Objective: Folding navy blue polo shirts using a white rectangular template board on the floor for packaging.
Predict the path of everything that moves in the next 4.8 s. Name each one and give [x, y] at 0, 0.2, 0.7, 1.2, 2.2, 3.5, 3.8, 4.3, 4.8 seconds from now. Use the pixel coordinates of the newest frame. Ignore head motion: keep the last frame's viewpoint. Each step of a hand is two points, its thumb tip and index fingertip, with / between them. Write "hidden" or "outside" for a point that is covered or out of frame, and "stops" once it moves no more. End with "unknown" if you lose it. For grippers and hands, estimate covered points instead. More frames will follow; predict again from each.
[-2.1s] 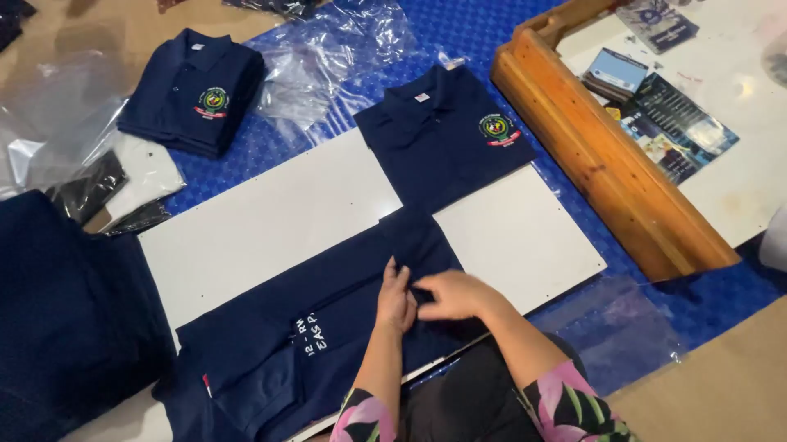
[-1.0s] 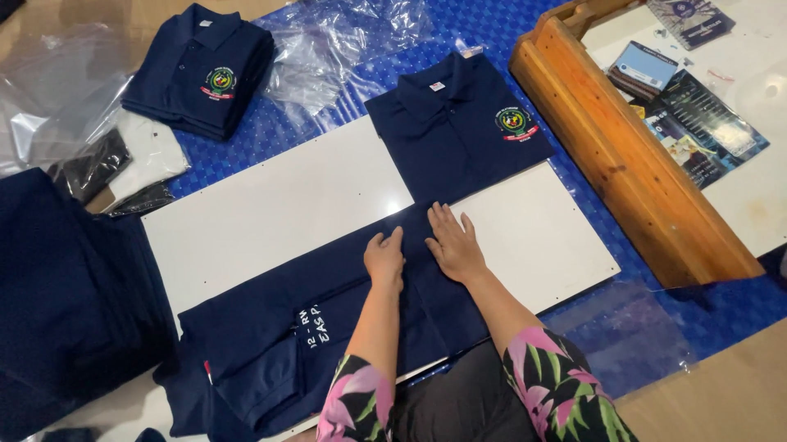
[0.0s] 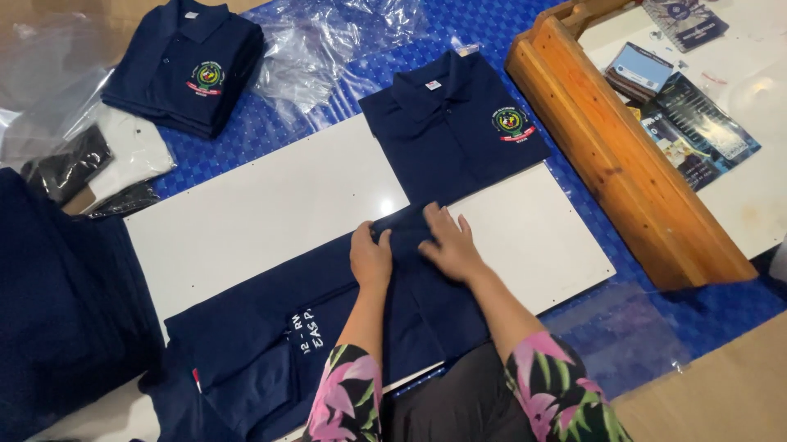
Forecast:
navy polo shirt with white back lettering: [322, 322] [328, 328] [328, 331] [313, 334] [295, 333] [289, 300] [293, 305] [311, 333] [320, 332]
left hand: [387, 231]/[371, 224] [412, 260]/[398, 241] [462, 337]/[428, 279] [454, 249]/[427, 259] [220, 336]/[223, 325] [224, 380]/[229, 375] [229, 380]/[233, 384] [239, 382]/[237, 387] [205, 308]/[215, 318]
right hand: [418, 244]/[424, 210] [467, 227]/[468, 207] [475, 343]/[484, 298] [456, 320]/[460, 303] outside/[240, 428] [363, 295]/[375, 284] [367, 297]/[383, 287] [374, 280]/[385, 276] [320, 225]/[341, 233]

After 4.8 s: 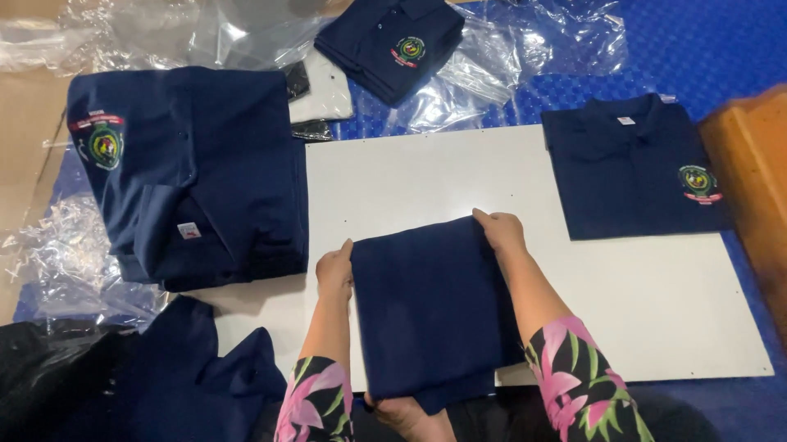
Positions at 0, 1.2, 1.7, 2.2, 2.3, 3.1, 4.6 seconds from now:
navy polo shirt with white back lettering: [433, 307] [429, 291] [431, 296] [431, 301] [436, 308] [441, 301] [443, 307]
left hand: [350, 244]/[348, 257] [419, 249]/[398, 226] [372, 299]/[344, 279] [384, 346]/[361, 336] [383, 353]/[350, 334] [349, 318]/[335, 308] [361, 262]/[363, 262]
right hand: [474, 211]/[483, 226] [423, 241]/[432, 213] [484, 268]/[496, 243] [493, 326]/[506, 329] [494, 330]/[509, 323] [548, 291]/[549, 280] [494, 239]/[499, 247]

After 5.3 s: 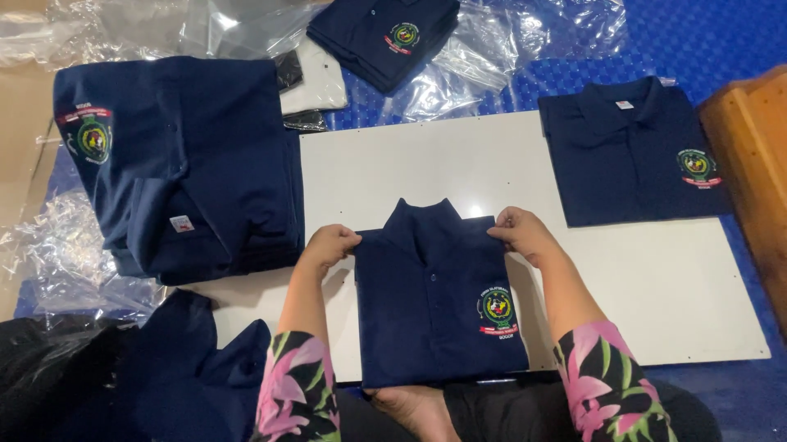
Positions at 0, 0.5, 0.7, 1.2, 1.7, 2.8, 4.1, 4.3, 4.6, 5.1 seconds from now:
left hand: [360, 241]/[357, 241] [357, 242]/[355, 249] [353, 240]/[353, 249] [405, 269]/[401, 256] [361, 276]/[340, 257] [414, 252]/[416, 244] [443, 263]/[440, 251] [447, 263]/[441, 252] [436, 229]/[445, 217] [450, 228]/[447, 216]
right hand: [485, 231]/[495, 229] [491, 224]/[497, 239] [490, 225]/[493, 235] [457, 254]/[459, 250] [459, 256]/[485, 229] [455, 245]/[453, 241] [451, 220]/[455, 213] [455, 219]/[458, 215] [459, 213]/[458, 217] [472, 209]/[472, 203]

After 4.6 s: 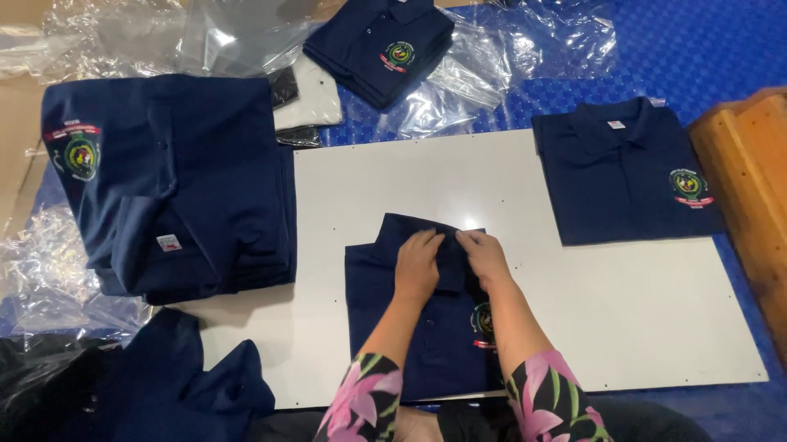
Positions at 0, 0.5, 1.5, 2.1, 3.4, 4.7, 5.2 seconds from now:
left hand: [432, 247]/[442, 235] [447, 246]/[444, 233] [408, 268]/[404, 268] [394, 281]/[401, 276] [386, 275]/[380, 266] [385, 224]/[374, 243] [415, 302]/[395, 264]
right hand: [456, 231]/[455, 234] [469, 227]/[469, 221] [441, 244]/[433, 241] [393, 239]/[385, 239] [439, 237]/[440, 239] [426, 244]/[423, 241] [407, 253]/[400, 236]

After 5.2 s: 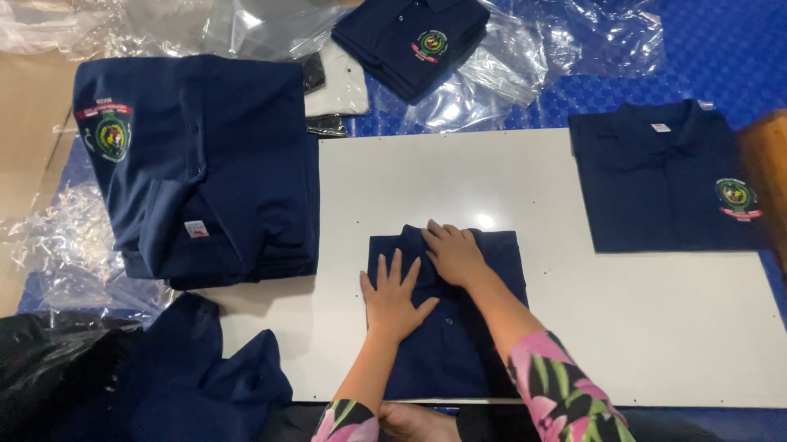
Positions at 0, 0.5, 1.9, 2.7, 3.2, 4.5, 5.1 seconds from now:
navy polo shirt with white back lettering: [448, 316] [450, 314] [447, 312] [504, 288] [683, 161] [680, 182] [680, 182]
left hand: [435, 301]/[417, 261] [496, 338]/[486, 296] [424, 344]/[399, 307] [439, 260]/[427, 250] [588, 152]/[571, 152] [555, 320]/[543, 282] [403, 387]/[382, 343]
right hand: [429, 250]/[421, 232] [469, 247]/[476, 248] [493, 307]/[515, 276] [572, 265]/[572, 260] [784, 141]/outside [603, 258]/[637, 234] [574, 336]/[598, 307]

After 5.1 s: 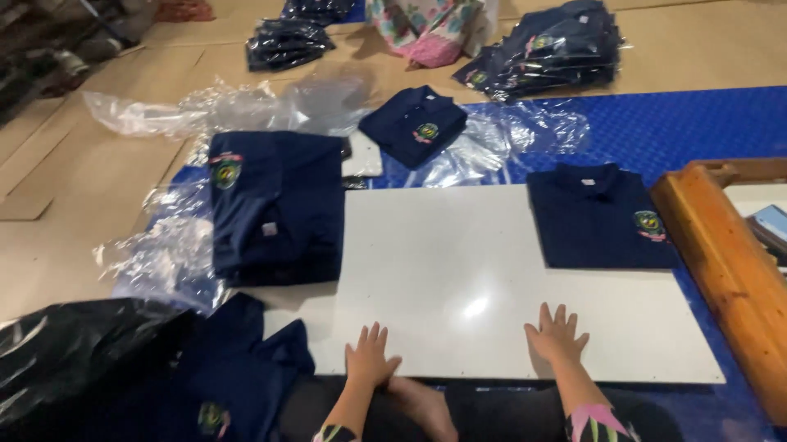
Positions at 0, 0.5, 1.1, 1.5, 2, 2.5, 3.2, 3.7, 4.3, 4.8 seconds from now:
navy polo shirt with sleeve flag patch: [221, 387] [221, 387] [221, 387] [221, 387] [221, 387] [221, 387] outside outside [360, 328] [454, 304]
left hand: [399, 358]/[384, 328] [364, 334]/[350, 321] [358, 330]/[336, 317] [352, 334]/[333, 319] [349, 329]/[340, 320] [356, 347]/[353, 335] [251, 395]/[246, 386] outside/[282, 438] [369, 372]/[363, 327] [396, 355]/[386, 342]
right hand: [528, 323]/[546, 304] [476, 355]/[495, 332] [418, 313]/[437, 296] [434, 346]/[466, 323] [436, 353]/[469, 328] [441, 365]/[459, 335] [414, 365]/[427, 338] [292, 399]/[277, 385] [476, 285]/[463, 265] [540, 340]/[552, 329]

